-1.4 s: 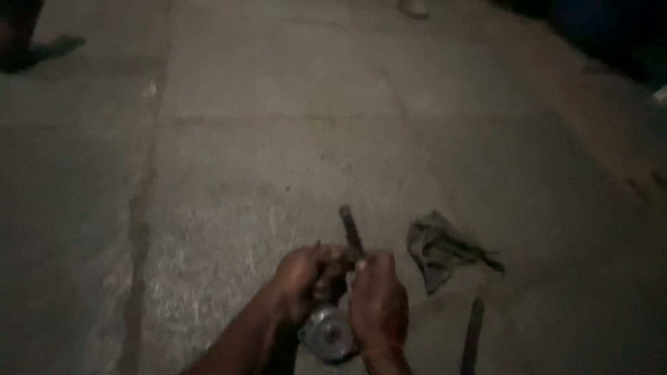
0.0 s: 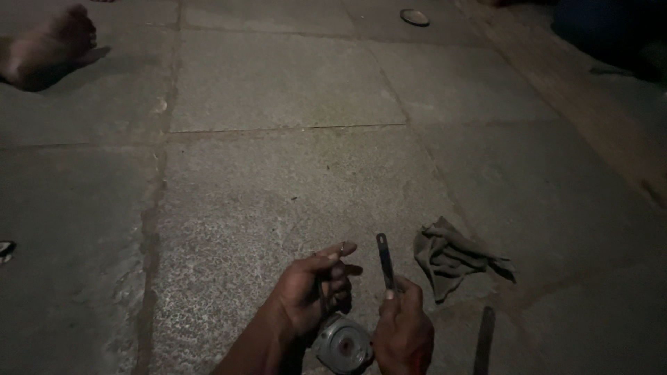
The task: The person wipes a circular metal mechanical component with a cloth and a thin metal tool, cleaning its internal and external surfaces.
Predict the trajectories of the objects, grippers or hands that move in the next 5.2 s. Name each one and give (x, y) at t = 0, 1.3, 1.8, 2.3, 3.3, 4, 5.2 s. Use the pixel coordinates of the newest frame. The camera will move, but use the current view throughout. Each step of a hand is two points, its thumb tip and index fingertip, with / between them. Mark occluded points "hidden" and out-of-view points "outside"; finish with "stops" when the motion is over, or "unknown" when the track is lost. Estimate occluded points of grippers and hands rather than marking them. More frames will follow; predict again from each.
round metal component with wires: (344, 345) (344, 366) (349, 370) (341, 364) (338, 358) hidden (355, 330)
thin metal blade: (387, 266) (365, 255) (370, 258) (370, 248) (397, 268) (394, 277) (395, 275)
left hand: (336, 254)/(355, 249) (365, 276)/(365, 278) (370, 279)/(366, 280) (361, 274)/(367, 278) (327, 266)/(341, 269) (369, 308)/(365, 293) (386, 331)/(319, 280)
right hand: (391, 296)/(397, 283) (392, 276)/(390, 255) (388, 284)/(388, 274) (384, 273)/(381, 258) (411, 293)/(415, 284) (403, 295)/(415, 284) (411, 293)/(419, 283)

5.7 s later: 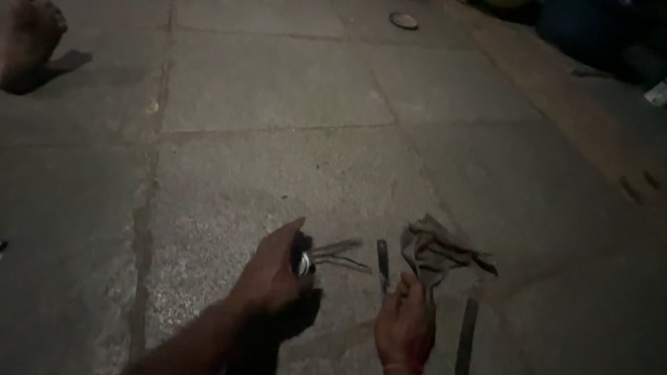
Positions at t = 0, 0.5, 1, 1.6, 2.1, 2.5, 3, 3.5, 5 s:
thin metal blade: (384, 269) (380, 282) (380, 282) (380, 282) (380, 282) (380, 282) (394, 240) (359, 226) (359, 226)
dirty grey cloth: (438, 252) (423, 245) (370, 260) (378, 270) (394, 276) (447, 265) (473, 277) stops
left hand: (314, 268)/(302, 217) (303, 274)/(291, 236) (307, 273)/(292, 238) (308, 274)/(293, 237) (308, 275)/(295, 243) (309, 272)/(297, 239) (311, 269)/(299, 236) (313, 269)/(300, 235) (321, 277)/(306, 244)
right hand: (395, 291)/(408, 282) (415, 268)/(431, 257) (336, 286)/(336, 269) (339, 277)/(337, 268) (342, 270)/(336, 267) (477, 268)/(479, 253) (397, 252)/(402, 248) (344, 283)/(342, 267) (335, 282)/(334, 277)

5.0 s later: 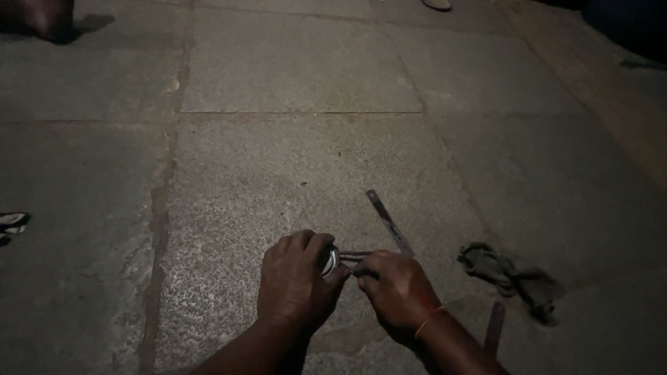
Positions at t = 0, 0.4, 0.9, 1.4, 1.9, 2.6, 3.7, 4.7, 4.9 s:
round metal component with wires: (329, 259) (328, 264) (330, 260) (324, 260) (329, 261) (329, 259) (328, 263) (316, 248) (319, 252)
dirty grey cloth: (507, 279) (507, 279) (507, 279) (507, 272) (376, 262) (392, 278) (407, 259) (466, 284) (456, 291)
left hand: (345, 272)/(330, 238) (346, 271)/(332, 239) (343, 270)/(329, 239) (333, 274)/(326, 238) (337, 269)/(330, 241) (336, 268)/(331, 244) (334, 267)/(328, 243) (333, 258)/(300, 209) (341, 261)/(304, 216)
right hand: (359, 278)/(358, 273) (364, 282)/(359, 276) (362, 273)/(357, 267) (468, 251)/(490, 240) (367, 276)/(364, 269) (393, 292)/(394, 283) (356, 258)/(348, 245) (397, 285)/(430, 265) (353, 259)/(359, 258)

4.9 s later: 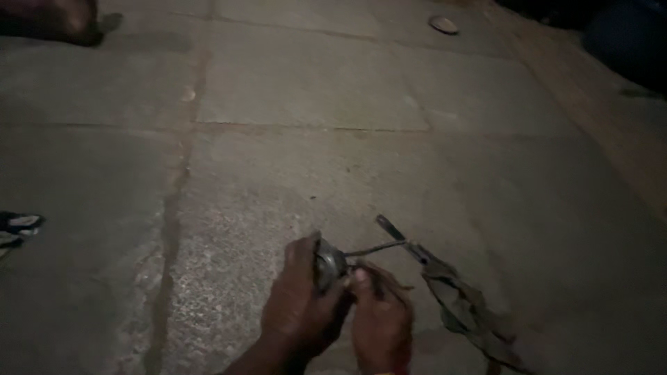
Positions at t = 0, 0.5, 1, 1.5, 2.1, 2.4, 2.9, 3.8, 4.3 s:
round metal component with wires: (328, 266) (332, 273) (332, 268) (352, 275) (359, 274) (358, 276) (360, 275) (359, 278) (351, 276)
left hand: (351, 276)/(315, 229) (352, 281)/(316, 245) (341, 276)/(319, 240) (349, 285)/(351, 277) (350, 280)/(351, 256) (349, 279)/(352, 259) (347, 279)/(352, 263) (349, 282)/(355, 265) (348, 279)/(355, 267)
right hand: (361, 274)/(366, 273) (359, 259)/(359, 265) (365, 263)/(357, 259) (371, 261)/(366, 260) (383, 243)/(379, 241) (377, 249)/(373, 249) (370, 260)/(370, 253) (367, 261)/(379, 268) (366, 269)/(382, 274)

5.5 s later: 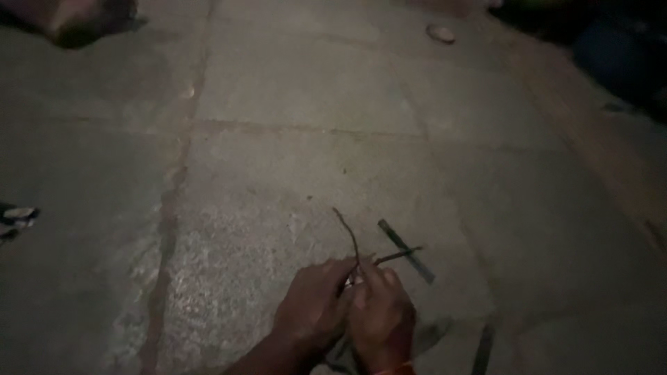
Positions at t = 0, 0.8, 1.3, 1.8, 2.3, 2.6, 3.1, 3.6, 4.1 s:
dirty grey cloth: (422, 335) (404, 323) (422, 329) (392, 314) (384, 273) (384, 315) (424, 336) (404, 321) (381, 304)
left hand: (351, 290)/(352, 263) (352, 287)/(345, 263) (351, 295)/(348, 258) (354, 277)/(348, 255) (356, 286)/(353, 261) (358, 284)/(352, 264) (358, 294)/(356, 267) (357, 295)/(355, 273) (360, 283)/(358, 267)
right hand: (362, 285)/(363, 260) (400, 311)/(401, 307) (350, 291)/(358, 257) (411, 296)/(405, 294) (376, 289)/(372, 273) (383, 313)/(377, 300) (354, 294)/(353, 262) (358, 329)/(352, 295) (368, 330)/(353, 295)

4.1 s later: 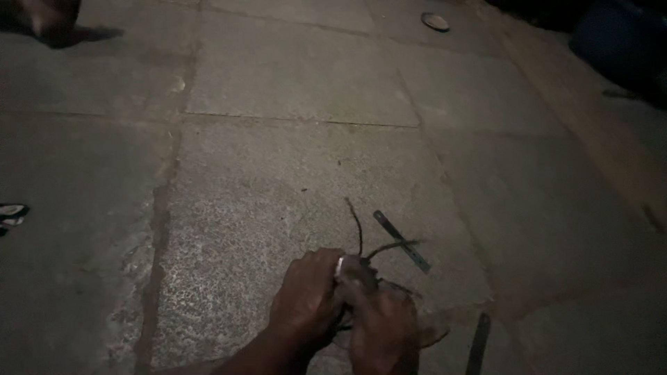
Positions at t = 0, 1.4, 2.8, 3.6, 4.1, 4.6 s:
round metal component with wires: (347, 268) (350, 270) (357, 271) (361, 272) (356, 275) (360, 281)
dirty grey cloth: (375, 292) (411, 314) (380, 301) (392, 306) (406, 294) (422, 299)
left hand: (355, 272)/(353, 256) (349, 286)/(347, 252) (349, 297)/(353, 248) (355, 281)/(353, 255) (358, 287)/(353, 273) (357, 301)/(351, 264)
right hand: (365, 318)/(349, 285) (359, 277)/(359, 271) (403, 260)/(400, 254) (348, 324)/(343, 288) (373, 278)/(379, 266) (440, 304)/(451, 294)

